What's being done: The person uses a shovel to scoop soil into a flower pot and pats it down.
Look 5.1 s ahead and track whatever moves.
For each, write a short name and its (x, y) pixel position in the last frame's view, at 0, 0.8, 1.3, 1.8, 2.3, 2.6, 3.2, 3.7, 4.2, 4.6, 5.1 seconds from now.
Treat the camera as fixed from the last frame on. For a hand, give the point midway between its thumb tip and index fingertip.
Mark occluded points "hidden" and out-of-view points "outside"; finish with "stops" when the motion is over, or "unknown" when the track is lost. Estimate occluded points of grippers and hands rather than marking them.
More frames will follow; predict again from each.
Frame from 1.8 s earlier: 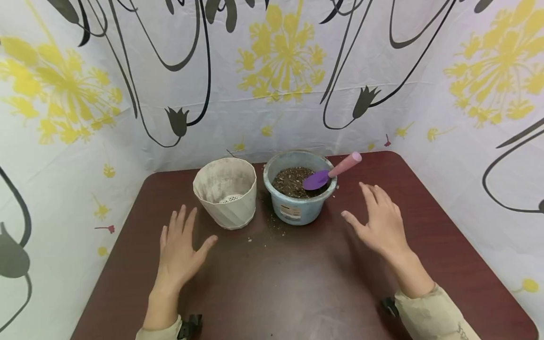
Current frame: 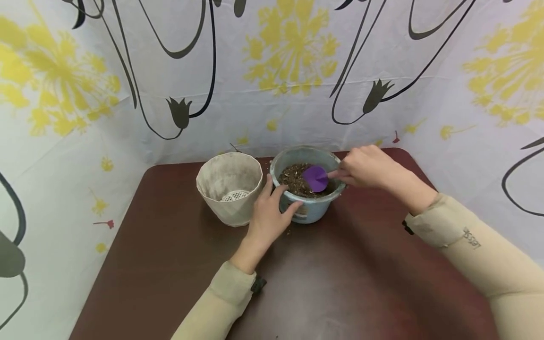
purple shovel with pink handle: (326, 177) (317, 186) (322, 180) (332, 176) (331, 176) (333, 174) (329, 165) (292, 160) (249, 170) (244, 169) (276, 157)
white flower pot: (230, 188) (230, 188) (230, 188) (230, 188) (230, 189) (223, 191) (217, 192) stops
left hand: (299, 195) (300, 195) (294, 195) (252, 193) (233, 203) (225, 207) (218, 208) (217, 205) (217, 206) (216, 206) (242, 189)
right hand: (343, 180) (336, 187) (341, 185) (350, 183) (351, 182) (352, 179) (347, 169) (316, 165) (269, 171) (266, 173) (297, 153)

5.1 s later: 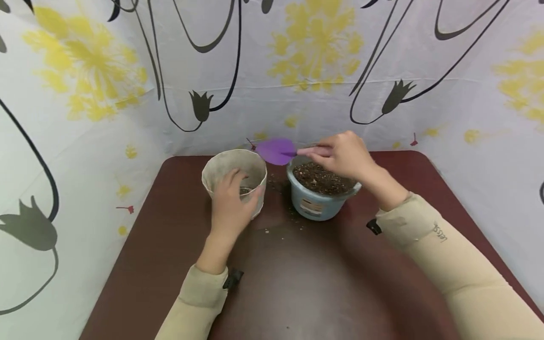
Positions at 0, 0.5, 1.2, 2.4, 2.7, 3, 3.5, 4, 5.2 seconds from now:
purple shovel with pink handle: (295, 153) (355, 159) (345, 174) (338, 183) (348, 178) (354, 177) (354, 177) (344, 166) (273, 164)
left hand: (262, 182) (309, 190) (312, 189) (312, 189) (312, 189) (312, 189) (311, 189) (279, 180) (231, 197)
right hand: (316, 150) (375, 156) (359, 173) (356, 183) (366, 181) (370, 179) (371, 181) (362, 170) (288, 169)

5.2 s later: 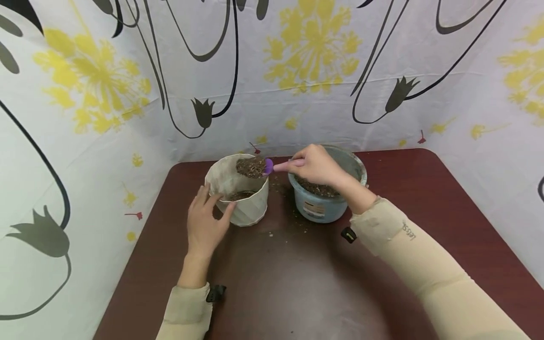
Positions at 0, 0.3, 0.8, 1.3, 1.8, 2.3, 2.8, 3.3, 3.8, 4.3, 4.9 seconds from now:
purple shovel with pink handle: (273, 167) (266, 171) (264, 174) (290, 157) (333, 160) (357, 166) (359, 166) (357, 174) (351, 180) (339, 184) (340, 182)
left hand: (233, 201) (233, 200) (232, 200) (254, 190) (291, 185) (317, 194) (316, 194) unknown
right hand: (288, 172) (284, 176) (283, 180) (304, 158) (350, 162) (370, 167) (364, 152) (369, 170) (361, 177) (355, 179) (357, 179)

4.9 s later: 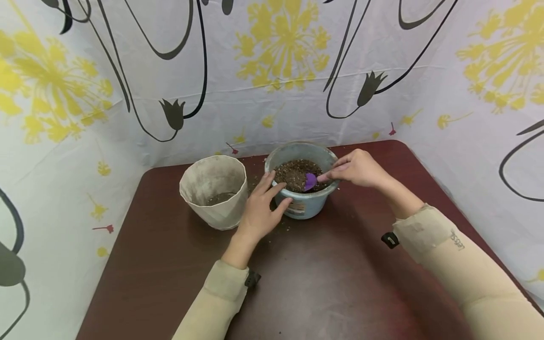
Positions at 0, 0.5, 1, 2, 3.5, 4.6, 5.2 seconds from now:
purple shovel with pink handle: (317, 178) (325, 175) (330, 173) (317, 162) (247, 170) (244, 169) (283, 160)
left hand: (293, 191) (293, 190) (294, 190) (261, 185) (203, 201) (204, 198) (243, 185)
right hand: (333, 174) (340, 172) (348, 174) (332, 159) (264, 170) (265, 170) (300, 159)

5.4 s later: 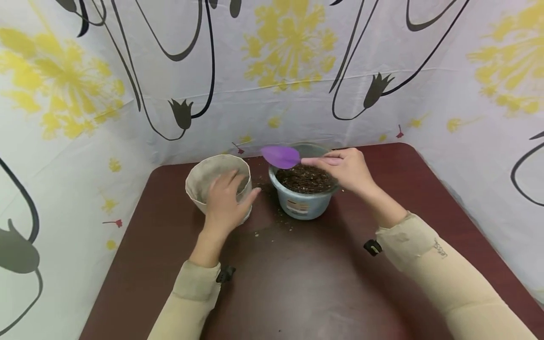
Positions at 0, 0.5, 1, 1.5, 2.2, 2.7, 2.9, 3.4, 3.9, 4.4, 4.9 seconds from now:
purple shovel with pink handle: (300, 161) (325, 164) (327, 172) (311, 178) (312, 180) (316, 173) (320, 171) (330, 172) (329, 170) (320, 160) (293, 159)
left hand: (258, 183) (284, 186) (292, 187) (293, 188) (292, 187) (291, 187) (292, 187) (293, 188) (291, 186) (266, 180) (244, 185)
right hand: (318, 160) (342, 164) (348, 177) (335, 181) (332, 183) (331, 173) (336, 169) (345, 173) (344, 170) (337, 165) (310, 163)

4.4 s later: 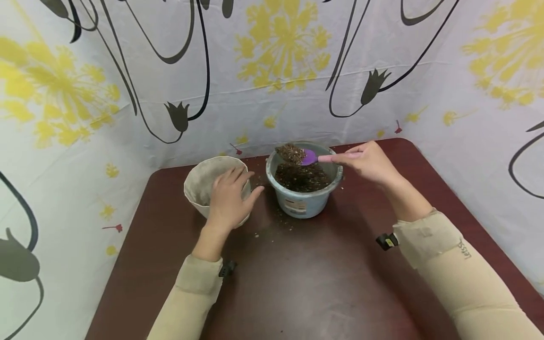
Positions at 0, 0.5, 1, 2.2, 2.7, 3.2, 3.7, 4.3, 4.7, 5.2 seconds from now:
purple shovel with pink handle: (317, 159) (290, 158) (256, 163) (244, 174) (247, 167) (272, 159) (300, 157) (331, 166) (324, 171) (309, 175)
left hand: (263, 180) (242, 186) (224, 192) (208, 202) (213, 199) (236, 188) (260, 182) (290, 189) stops
right hand: (335, 163) (307, 162) (272, 165) (263, 177) (266, 171) (287, 159) (318, 157) (342, 164) (337, 171) (325, 180)

